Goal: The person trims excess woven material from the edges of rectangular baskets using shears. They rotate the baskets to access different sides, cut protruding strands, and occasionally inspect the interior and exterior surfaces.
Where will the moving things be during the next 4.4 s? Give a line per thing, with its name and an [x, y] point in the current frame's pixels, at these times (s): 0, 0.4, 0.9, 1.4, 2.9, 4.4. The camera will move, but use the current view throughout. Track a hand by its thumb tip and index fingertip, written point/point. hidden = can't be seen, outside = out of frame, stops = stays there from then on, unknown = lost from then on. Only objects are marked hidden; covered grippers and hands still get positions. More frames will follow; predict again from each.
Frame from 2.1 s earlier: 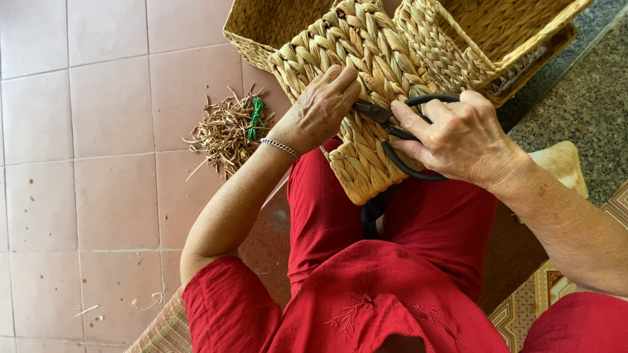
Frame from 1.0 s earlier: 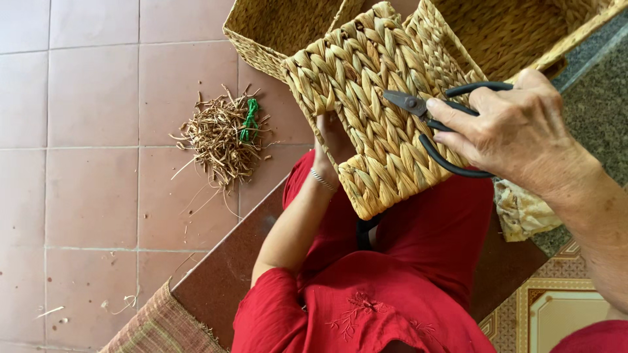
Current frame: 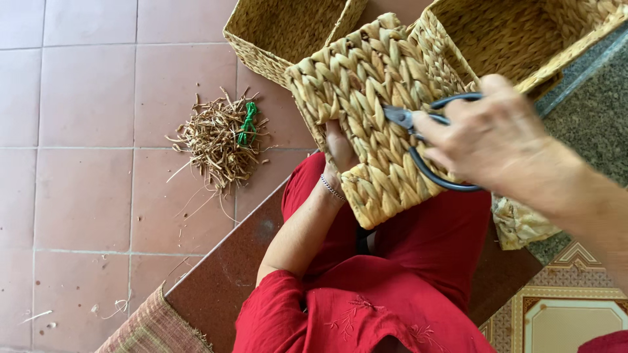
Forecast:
black-handled shears: [422, 127] [442, 99] [425, 103] [444, 113] [470, 137] [446, 177]
left hand: [328, 114]/[368, 104] [336, 104]/[366, 92] [338, 110]/[366, 98] [336, 100]/[368, 93] [308, 137]/[322, 109] [322, 117]/[349, 112]
right hand: [428, 146]/[429, 111] [450, 123]/[446, 83] [445, 104]/[438, 84] [448, 138]/[461, 98] [461, 146]/[466, 128] [435, 171]/[450, 161]

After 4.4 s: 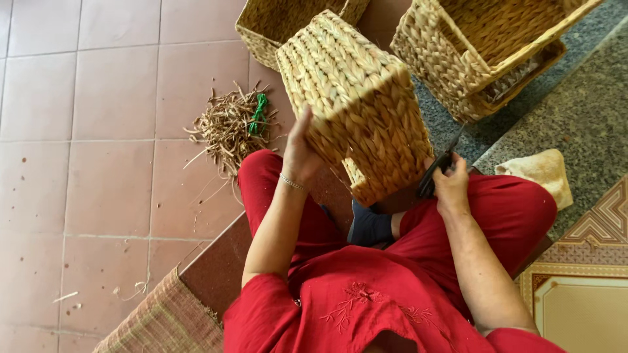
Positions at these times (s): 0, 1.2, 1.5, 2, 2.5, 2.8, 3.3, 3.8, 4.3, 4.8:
rectangular woven basket: [355, 106] [374, 109] [371, 110] [371, 110] [360, 110] [358, 112] [365, 116] [360, 119] [362, 119] [366, 117]
black-handled shears: [441, 165] [476, 184] [474, 182] [466, 194] [452, 179] [446, 177] [457, 182] [452, 180] [434, 189] [434, 177]
left hand: [303, 107]/[333, 102] [374, 178]/[382, 175] [374, 170]/[359, 171] [426, 141]/[425, 137] [432, 140]/[420, 136] [438, 136]/[427, 130] [397, 139]/[395, 138] [395, 133]/[392, 141] [394, 136]/[389, 138] [397, 133]/[392, 136]
right hand: [428, 159]/[445, 148] [458, 191]/[481, 166] [455, 189]/[483, 169] [448, 198]/[474, 172] [431, 186]/[455, 166] [432, 179]/[451, 172] [439, 197]/[462, 164] [435, 197]/[457, 164] [426, 205]/[437, 172] [428, 195]/[439, 161]

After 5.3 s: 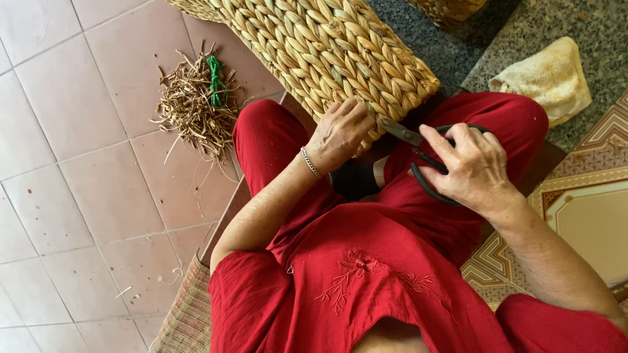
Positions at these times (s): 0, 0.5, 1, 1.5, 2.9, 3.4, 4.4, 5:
black-handled shears: [422, 147] [411, 144] [406, 145] [417, 140] [389, 148] [368, 133] [353, 135] [381, 128]
left hand: [362, 138]/[372, 120] [366, 116]/[366, 108] [369, 117]/[371, 110] [301, 90]/[298, 86] [324, 116]/[330, 119] [327, 114]/[332, 113] [328, 111]/[332, 115] [328, 106]/[335, 106]
right hand: [423, 168]/[424, 129] [410, 165]/[412, 126] [403, 160]/[405, 125] [409, 155]/[425, 119] [376, 160]/[374, 135] [345, 127]/[366, 142] [336, 139]/[352, 135] [371, 131]/[368, 126]

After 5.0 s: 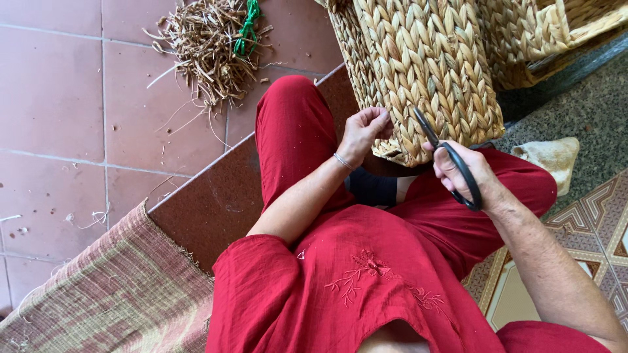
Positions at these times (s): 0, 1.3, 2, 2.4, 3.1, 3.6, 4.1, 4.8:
rectangular woven basket: [420, 71] [422, 56] [416, 52] [416, 52] [408, 53] [405, 48] [416, 43] [421, 45]
black-handled shears: [444, 155] [503, 126] [498, 127] [504, 130] [498, 121] [481, 87] [474, 98] [516, 109]
left hand: [386, 113]/[390, 117] [387, 123]/[386, 119] [384, 119]/[384, 119] [395, 119]/[388, 121] [434, 42]/[434, 41] [435, 40]/[445, 32] [457, 42]/[460, 34] outside
right hand: [440, 153]/[425, 148] [481, 128]/[512, 116] [473, 131]/[514, 111] [480, 134]/[521, 107] [478, 131]/[514, 100] [459, 104]/[501, 60] [460, 110]/[497, 71] [496, 113]/[521, 96]

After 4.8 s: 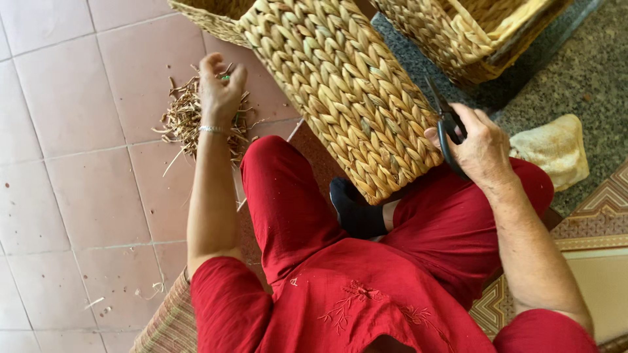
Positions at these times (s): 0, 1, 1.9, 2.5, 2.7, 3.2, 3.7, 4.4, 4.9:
rectangular woven basket: [339, 93] [341, 95] [352, 92] [344, 98] [338, 96] [342, 94] [342, 87] [344, 75] [335, 71]
black-handled shears: [447, 123] [451, 128] [443, 120] [340, 53] [329, 45] [330, 52] [390, 29] [445, 33] [468, 74]
left hand: [234, 58]/[211, 47] [360, 91]/[371, 88] [283, 23]/[288, 13] [279, 23]/[290, 13] [282, 29]/[289, 6] [276, 22]/[284, 5] [228, 35]/[248, 68] [236, 54]/[267, 26] [362, 130]/[356, 129]
right hand: [428, 133]/[450, 107] [431, 139]/[456, 114] [418, 128]/[454, 91] [335, 70]/[344, 34] [333, 66]/[335, 24] [325, 66]/[340, 38] [372, 34]/[386, 25] [426, 31]/[436, 17] [456, 74]/[463, 55]

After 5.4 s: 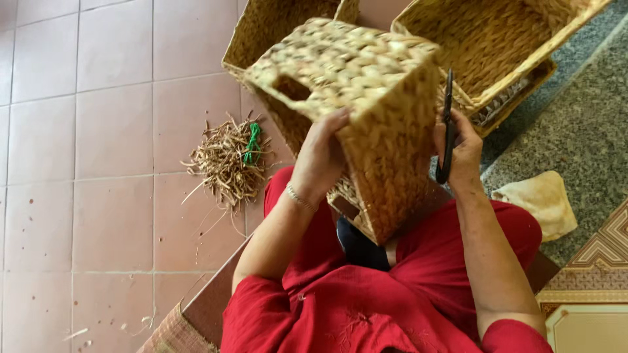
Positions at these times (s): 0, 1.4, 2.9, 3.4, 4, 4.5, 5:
rectangular woven basket: [348, 118] [397, 113] [390, 116] [385, 123] [407, 120] stops
black-handled shears: [446, 127] [437, 234] [385, 223] [430, 232] [450, 208] [456, 208] [461, 199]
left hand: [343, 110]/[364, 108] [376, 173]/[382, 172] [372, 178]/[375, 180] [341, 163]/[343, 155] [398, 146]/[406, 145] [390, 131]/[405, 132] [408, 134]/[396, 138]
right hand: [437, 124]/[440, 113] [452, 249]/[421, 219] [367, 222]/[390, 216] [407, 254]/[433, 208] [434, 230]/[460, 189] [439, 232]/[465, 189] [439, 222]/[469, 176]

